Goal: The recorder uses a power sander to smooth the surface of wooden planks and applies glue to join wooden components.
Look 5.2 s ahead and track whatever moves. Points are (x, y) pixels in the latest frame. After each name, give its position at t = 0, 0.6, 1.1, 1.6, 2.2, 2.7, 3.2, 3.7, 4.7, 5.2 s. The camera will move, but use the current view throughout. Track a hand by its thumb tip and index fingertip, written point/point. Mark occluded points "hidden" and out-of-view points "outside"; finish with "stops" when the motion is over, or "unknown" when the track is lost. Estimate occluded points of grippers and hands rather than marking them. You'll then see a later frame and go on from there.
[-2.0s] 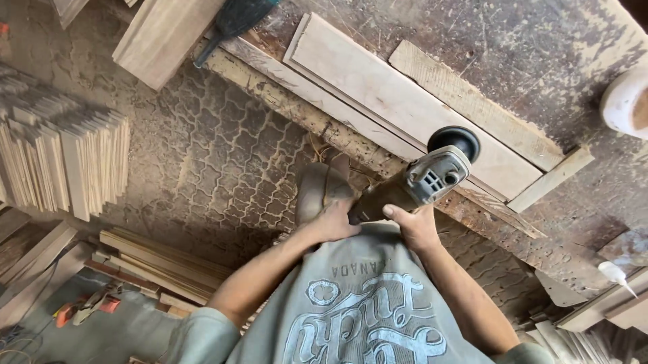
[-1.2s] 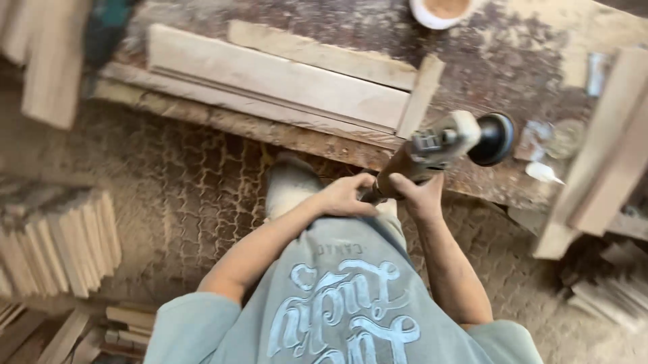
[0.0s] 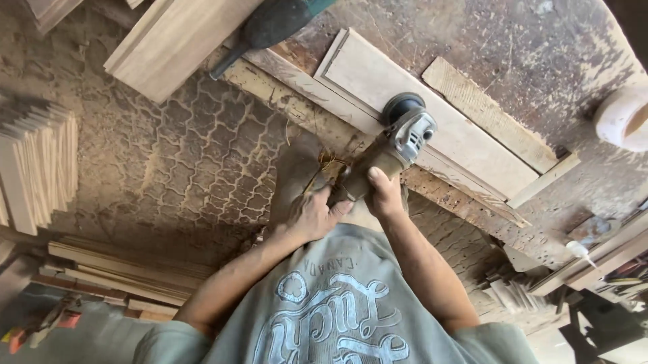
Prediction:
angle grinder with sanding disc: (392, 150) (418, 162) (510, 220) (364, 136) (483, 210) (374, 155) (393, 176) (500, 227) (355, 191) (363, 251)
left hand: (348, 203)/(334, 198) (392, 219)/(368, 218) (471, 251)/(440, 231) (343, 196)/(336, 207) (440, 249)/(412, 235) (353, 213)/(340, 218) (373, 228)/(351, 233) (468, 264)/(436, 240) (377, 232)/(359, 203) (400, 269)/(372, 253)
right hand: (363, 165)/(361, 151) (404, 193)/(409, 175) (501, 228)/(496, 215) (348, 172)/(349, 153) (466, 223)/(462, 210) (359, 191)/(360, 173) (378, 206)/(385, 188) (478, 234)/(480, 220) (444, 173)/(465, 153) (471, 160)/(488, 148)

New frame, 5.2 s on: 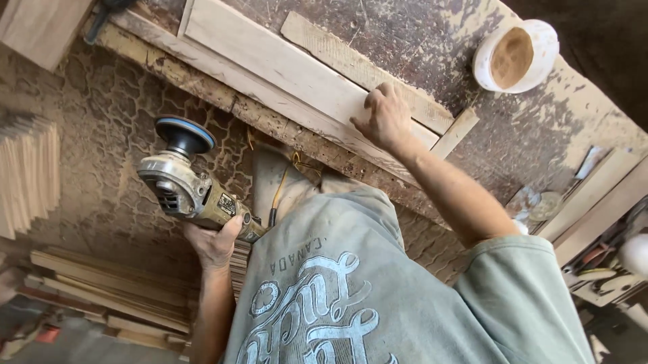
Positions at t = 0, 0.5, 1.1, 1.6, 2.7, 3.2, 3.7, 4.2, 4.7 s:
angle grinder with sanding disc: (196, 192) (184, 248) (160, 323) (154, 307) (233, 231) (256, 224) (257, 242) (262, 235) (264, 234)
wide pale wooden plank: (309, 77) (306, 89) (339, 129) (264, 159) (285, 129) (290, 137) (287, 176) stops
left hand: (247, 216)/(211, 196) (232, 255)/(195, 247) (202, 322)/(167, 317) (186, 305)/(148, 314) (255, 251)/(234, 236) (280, 249)/(256, 240) (282, 271)/(260, 255) (283, 270)/(265, 253) (284, 268)/(267, 251)
right hand: (354, 123)/(368, 110) (355, 120)/(378, 104) (346, 145)/(355, 141) (238, 295)/(225, 269) (351, 131)/(335, 86) (343, 124)/(366, 112) (336, 181)/(351, 180) stops

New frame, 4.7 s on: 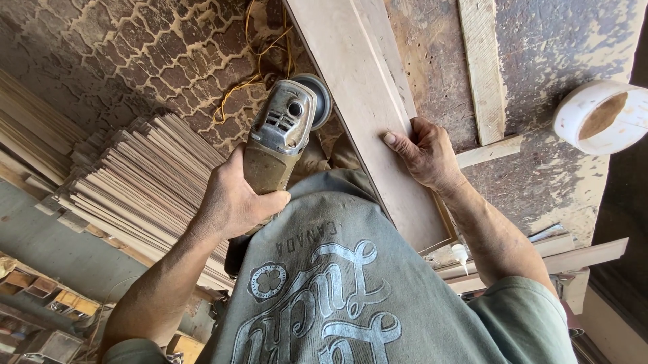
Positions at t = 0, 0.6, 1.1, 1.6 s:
angle grinder with sanding disc: (276, 145) (288, 164) (276, 154) (280, 151)
left hand: (283, 197)/(267, 166) (287, 220)/(271, 185) (281, 205)/(263, 174) (280, 203)/(265, 172)

